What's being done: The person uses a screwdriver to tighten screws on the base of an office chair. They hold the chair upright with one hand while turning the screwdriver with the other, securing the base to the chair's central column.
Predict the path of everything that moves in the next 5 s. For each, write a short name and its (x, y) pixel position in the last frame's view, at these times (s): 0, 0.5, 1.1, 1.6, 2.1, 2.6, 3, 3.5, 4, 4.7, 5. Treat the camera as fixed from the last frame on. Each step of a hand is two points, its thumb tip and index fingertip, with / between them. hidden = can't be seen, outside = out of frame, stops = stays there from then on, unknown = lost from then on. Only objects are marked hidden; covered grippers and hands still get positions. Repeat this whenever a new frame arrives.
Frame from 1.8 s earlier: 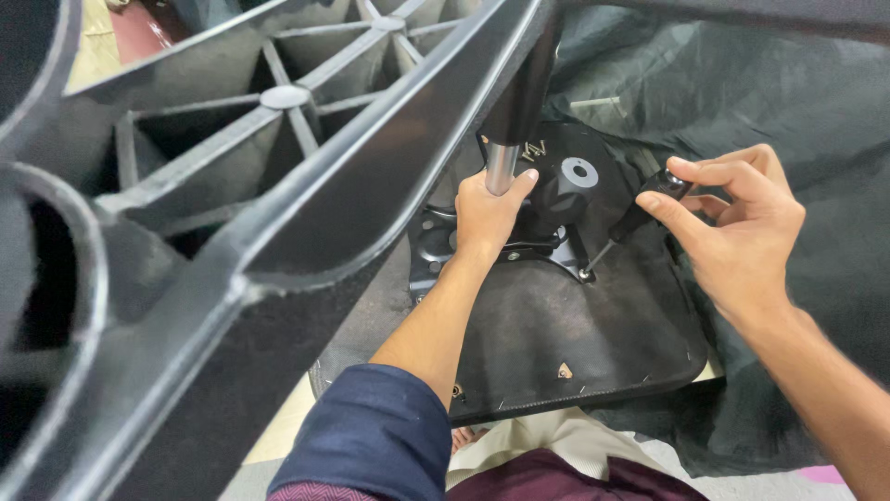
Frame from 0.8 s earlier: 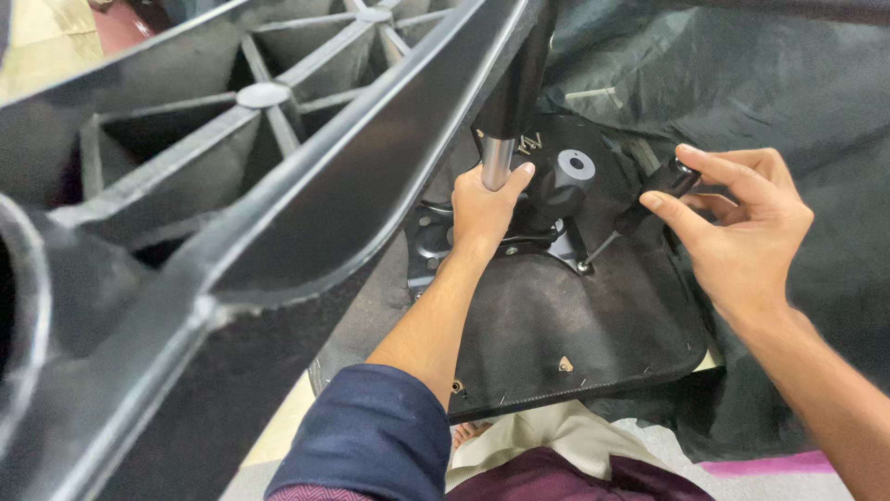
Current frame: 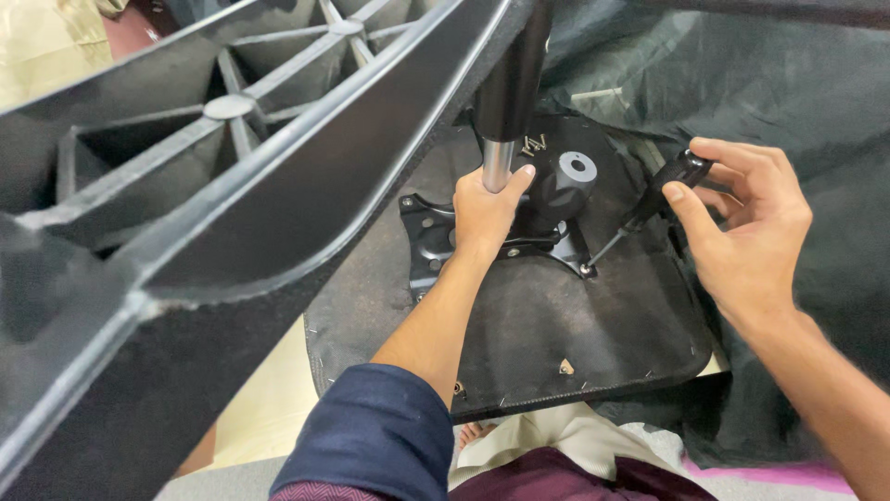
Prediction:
black-handled screwdriver: (647, 207) (643, 211) (645, 205) (637, 198) (635, 199) (671, 175) (652, 228) (655, 240) (669, 247) (690, 257) (699, 277)
small silver screw: hidden hidden hidden hidden hidden hidden hidden hidden (543, 156) (562, 184) (570, 197)
right hand: (669, 185)/(694, 151) (661, 193)/(692, 165) (663, 187)/(691, 158) (640, 174)/(670, 148) (625, 190)/(671, 134) (651, 156)/(663, 99) (598, 157)/(617, 161) (569, 208)/(549, 165) (557, 198)/(539, 155) (594, 203)/(578, 181) (598, 201)/(601, 192)

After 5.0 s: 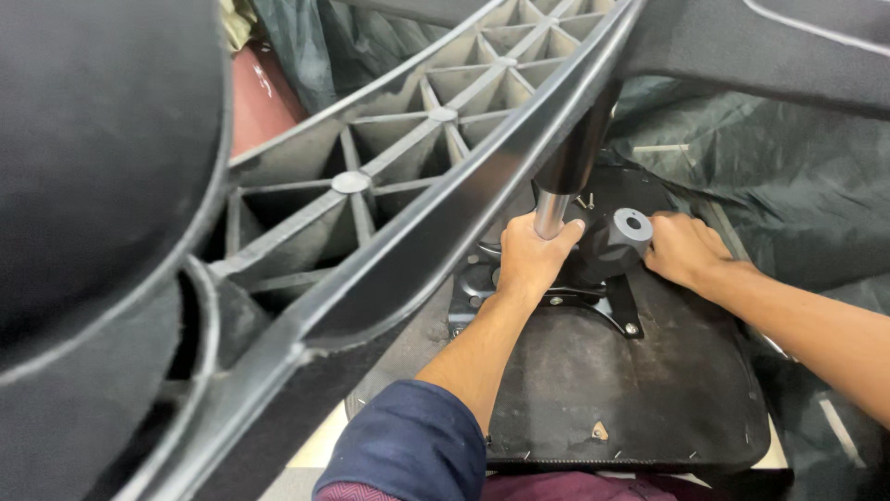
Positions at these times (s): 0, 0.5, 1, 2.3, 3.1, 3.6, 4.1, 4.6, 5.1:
black-handled screwdriver: (765, 338) (745, 362) (721, 392) (750, 390) (748, 380) (748, 373) (734, 370) (713, 338) (708, 327)
black star-shaped chair base with casters: (375, 181) (375, 181) (375, 181) (375, 181) (375, 181) (614, 64) (641, 69) (550, 112) (530, 160)
small silver screw: (625, 243) (641, 269) (634, 299) (669, 311) (668, 301) (663, 301) (663, 293) hidden hidden
left hand: (579, 224)/(563, 238) (570, 240)/(551, 221) (558, 300)/(550, 274) (630, 338)/(615, 332) (681, 325)/(649, 316) (883, 188)/(803, 186) outside/(843, 201) (886, 122)/(778, 193) (862, 122)/(769, 183)
right hand: (653, 249)/(657, 239) (643, 273)/(642, 264) (641, 307)/(638, 298) (674, 320)/(664, 308) (675, 309)/(665, 296) (670, 307)/(660, 297) (669, 301)/(659, 290) (651, 273)/(655, 273) (621, 238)/(629, 246)

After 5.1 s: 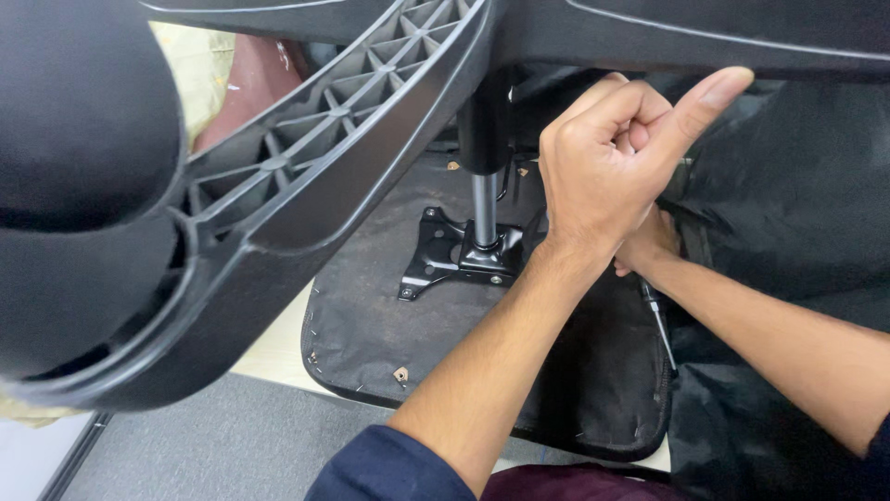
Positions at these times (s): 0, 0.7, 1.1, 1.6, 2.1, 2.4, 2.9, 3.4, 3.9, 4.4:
black-handled screwdriver: (654, 306) (661, 298) (670, 300) (674, 305) (676, 296) (673, 292) (696, 309) (697, 304) (662, 292) (662, 297)
black star-shaped chair base with casters: (389, 104) (348, 126) stops
left hand: (735, 89)/(666, 151) (532, 213)/(530, 227) (524, 218)/(531, 221) stops
right hand: (582, 211)/(591, 220) (586, 224)/(583, 216) (587, 224)/(585, 213) (584, 227)/(583, 212) (589, 236)/(584, 211) (594, 227)/(583, 217) (581, 233)/(577, 223) stops

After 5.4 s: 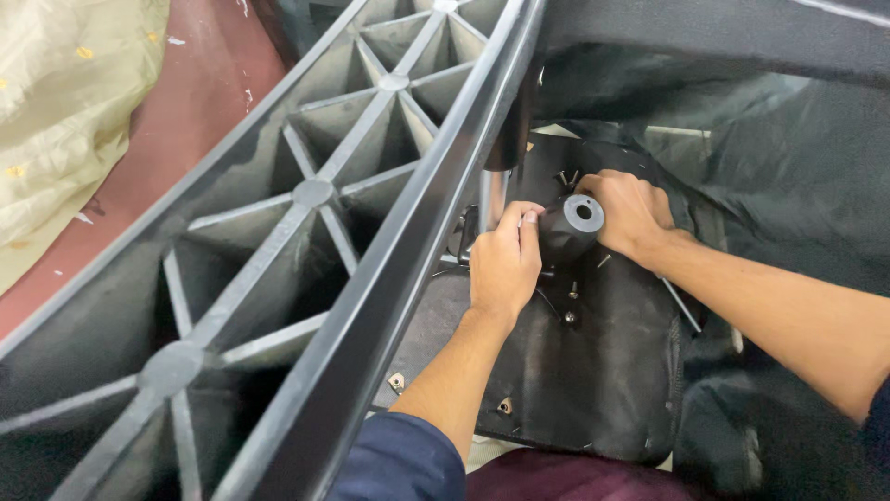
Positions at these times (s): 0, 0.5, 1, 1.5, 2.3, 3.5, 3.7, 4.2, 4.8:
black-handled screwdriver: (669, 287) (651, 270) (639, 228) (655, 156) (646, 149) (624, 145) (622, 137) (633, 133) (632, 128)
right hand: (592, 209)/(580, 197) (599, 214)/(596, 206) (626, 190)/(647, 137) (660, 128)/(693, 77) (648, 133)/(680, 78) (625, 128)/(656, 92) (636, 126)/(646, 73) (647, 119)/(664, 70) (639, 107)/(654, 54)

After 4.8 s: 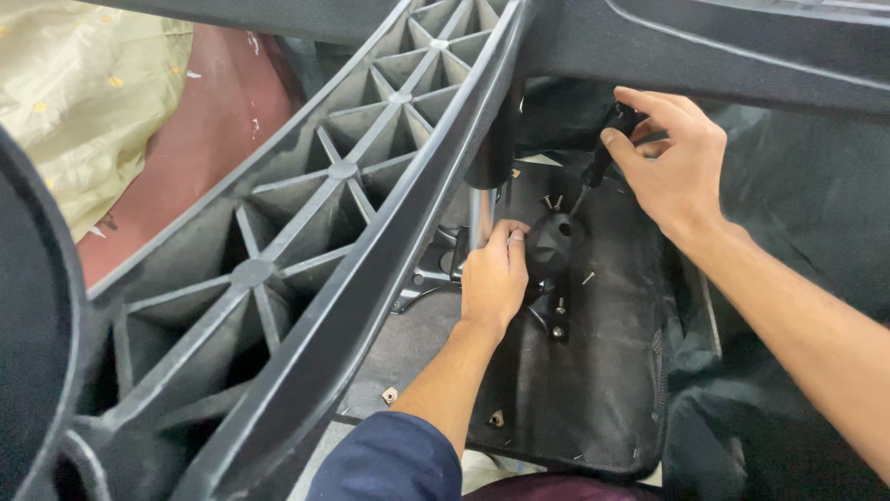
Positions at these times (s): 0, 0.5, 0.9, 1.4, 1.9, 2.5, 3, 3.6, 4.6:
black-handled screwdriver: (604, 153) (605, 154) (607, 162) (609, 165) (603, 169) (608, 179) (610, 179) (614, 179) (612, 186)
right hand: (608, 135)/(618, 89) (614, 129)/(627, 91) (611, 137)/(639, 107) (614, 145)/(639, 119) (609, 158)/(624, 125) (618, 166)/(632, 125) (619, 166)/(635, 132) (623, 158)/(640, 127) (623, 169)/(637, 145)

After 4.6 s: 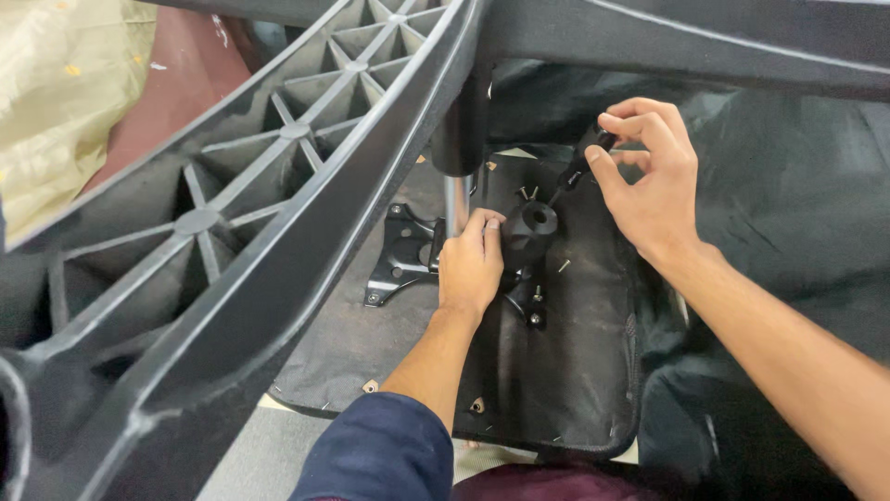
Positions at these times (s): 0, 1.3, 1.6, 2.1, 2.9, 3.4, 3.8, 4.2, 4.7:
black-handled screwdriver: (580, 164) (577, 153) (576, 156) (575, 158) (566, 159) (574, 153) (571, 151) (572, 156) (565, 152)
right hand: (590, 147)/(602, 122) (591, 139)/(604, 108) (591, 144)/(613, 103) (589, 147)/(609, 117) (573, 148)/(584, 122) (581, 138)/(598, 112) (583, 140)/(594, 108) (573, 138)/(593, 114) (580, 134)/(577, 96)

